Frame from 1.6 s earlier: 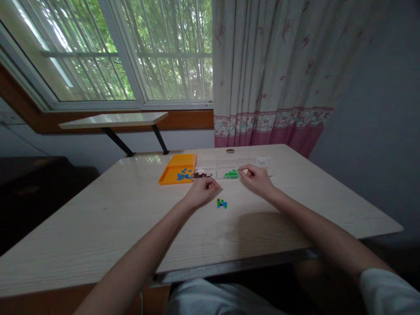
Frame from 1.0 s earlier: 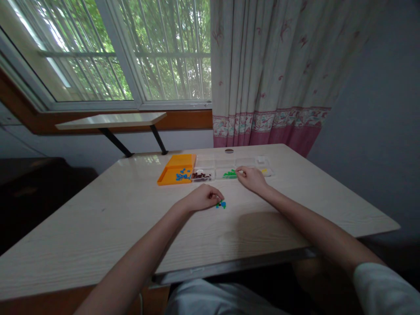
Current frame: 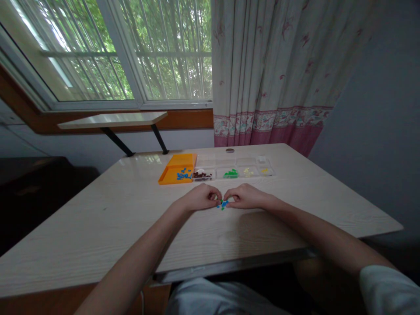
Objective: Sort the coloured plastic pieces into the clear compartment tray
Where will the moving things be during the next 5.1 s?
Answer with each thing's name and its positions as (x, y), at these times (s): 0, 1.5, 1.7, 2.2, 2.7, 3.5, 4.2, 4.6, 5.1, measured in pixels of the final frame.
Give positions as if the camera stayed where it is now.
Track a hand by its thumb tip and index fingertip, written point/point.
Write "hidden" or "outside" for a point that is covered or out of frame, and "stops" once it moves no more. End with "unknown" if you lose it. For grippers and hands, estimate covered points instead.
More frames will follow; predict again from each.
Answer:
small blue plastic piece: (224, 202) (225, 190) (218, 178) (213, 173) (214, 174) (188, 170) hidden hidden hidden
left hand: (219, 203)/(221, 202) (222, 192)/(222, 191) (217, 182)/(216, 180) (212, 176)/(211, 172) (213, 177)/(212, 174) (189, 170)/(186, 170) (225, 188)/(226, 191) stops
right hand: (229, 205)/(225, 201) (227, 193)/(228, 191) (228, 196)/(227, 195) (230, 202)/(226, 203) (231, 200)/(225, 202) (229, 202)/(228, 200) (230, 188)/(227, 188) stops

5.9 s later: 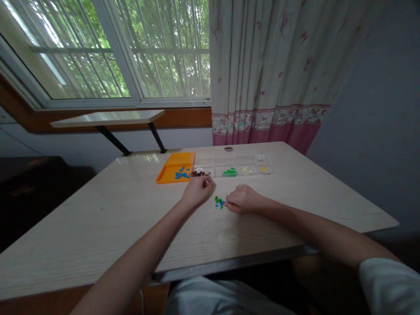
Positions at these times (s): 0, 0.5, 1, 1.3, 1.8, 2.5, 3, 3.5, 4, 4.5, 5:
small pale yellow plastic piece: hidden hidden hidden (231, 194) (225, 184) (224, 185) (228, 186) (237, 173) (240, 169) (244, 167) hidden
small green plastic piece: hidden hidden hidden hidden hidden hidden hidden hidden hidden (220, 195) (224, 187)
left hand: (212, 184)/(213, 186) (213, 184)/(213, 186) (214, 184)/(214, 186) (219, 187)/(220, 190) (227, 188)/(227, 189) (229, 188)/(223, 190) (227, 189)/(224, 191) (218, 199)/(222, 201) (216, 199)/(222, 201) (219, 196)/(221, 196) (224, 188)/(223, 191)
right hand: (226, 203)/(232, 204) (237, 202)/(240, 198) (241, 207)/(239, 204) (234, 197)/(233, 197) (227, 187)/(226, 187) (229, 187)/(227, 187) (231, 187)/(229, 186) (239, 175)/(238, 175) (242, 171)/(241, 171) (247, 169)/(245, 169) (225, 191)/(225, 187)

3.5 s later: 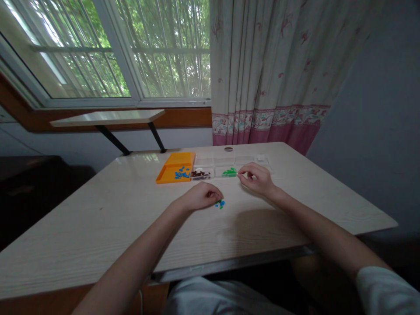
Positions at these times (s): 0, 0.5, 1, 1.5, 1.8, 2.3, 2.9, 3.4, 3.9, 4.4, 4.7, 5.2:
small pale yellow plastic piece: (238, 173) (241, 169) (245, 167) hidden hidden hidden hidden hidden hidden hidden hidden hidden
small green plastic piece: hidden hidden (220, 195) (224, 187) (224, 187) (224, 186) (238, 169) (238, 169) (234, 168) hidden hidden hidden
left hand: (219, 199)/(223, 201) (217, 199)/(222, 201) (220, 196)/(222, 196) (225, 188)/(224, 191) (224, 188)/(224, 190) (223, 186)/(224, 190) (216, 194)/(213, 196) (215, 193)/(216, 195) (214, 199)/(217, 199) (215, 201)/(217, 199) (215, 200)/(219, 200) (218, 200)/(221, 200)
right hand: (240, 175)/(238, 175) (243, 171)/(241, 171) (248, 169)/(245, 169) (226, 191)/(226, 187) (227, 189)/(226, 186) (227, 189)/(226, 186) (241, 173)/(238, 170) (241, 173)/(238, 170) (237, 170)/(236, 168) (237, 176)/(233, 174) (230, 193)/(226, 194) (230, 195)/(225, 196)

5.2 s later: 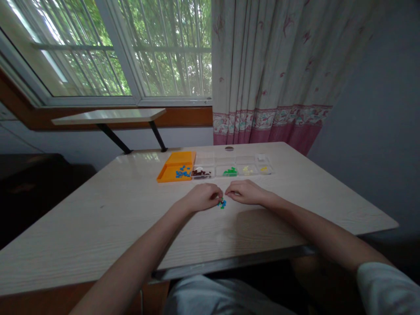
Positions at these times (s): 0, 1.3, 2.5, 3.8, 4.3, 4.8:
small green plastic piece: (220, 199) (225, 185) (238, 170) hidden hidden hidden
small light green plastic piece: hidden hidden hidden (216, 198) (224, 187) (225, 185)
left hand: (219, 200)/(221, 200) (226, 185)/(222, 190) (213, 204)/(209, 203) (214, 198)/(214, 200) (223, 187)/(222, 191) (226, 187)/(224, 190)
right hand: (230, 195)/(226, 196) (228, 189)/(226, 186) (240, 172)/(239, 170) (233, 181)/(232, 182) (227, 190)/(225, 188) (227, 188)/(226, 188)

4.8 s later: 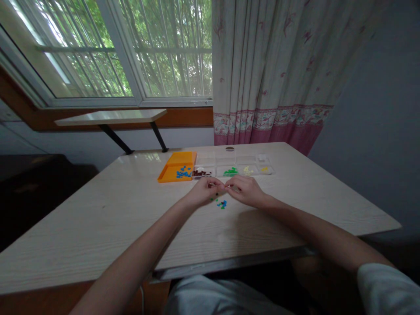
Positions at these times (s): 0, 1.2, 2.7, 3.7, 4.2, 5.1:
small light green plastic piece: (225, 186) (240, 170) hidden hidden hidden hidden
small green plastic piece: hidden hidden (224, 188) (239, 171) (238, 170) hidden
left hand: (226, 187)/(224, 190) (211, 201)/(211, 203) (221, 189)/(222, 191) (215, 192)/(219, 194) (214, 195)/(218, 195) (217, 190)/(218, 193)
right hand: (227, 189)/(227, 188) (242, 171)/(241, 172) (224, 190)/(224, 192) (240, 173)/(238, 172) (241, 173)/(239, 172) (232, 180)/(230, 180)

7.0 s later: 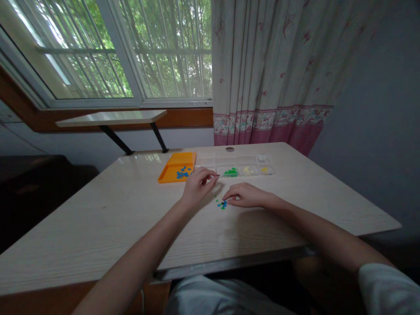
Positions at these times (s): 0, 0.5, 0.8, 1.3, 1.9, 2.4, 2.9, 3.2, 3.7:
small dark brown plastic piece: (219, 175) (219, 175) (217, 175) (208, 173) (198, 173) hidden hidden hidden hidden
small blue plastic piece: (224, 203) (224, 203) (226, 204) (226, 195) (226, 195) (224, 188) (225, 187) (223, 184) (214, 171)
left hand: (217, 178)/(217, 177) (217, 177)/(217, 177) (215, 177)/(216, 176) (205, 174)/(205, 174) (199, 173)/(198, 173) (223, 188)/(224, 187) (223, 189)/(224, 190) (221, 185)/(222, 184) (213, 174)/(212, 173)
right hand: (231, 202)/(224, 201) (231, 202)/(224, 202) (231, 202)/(226, 203) (228, 197)/(226, 197) (228, 198)/(228, 198) (225, 187)/(227, 190) (225, 187)/(226, 190) (225, 190)/(226, 193) (228, 206)/(226, 205)

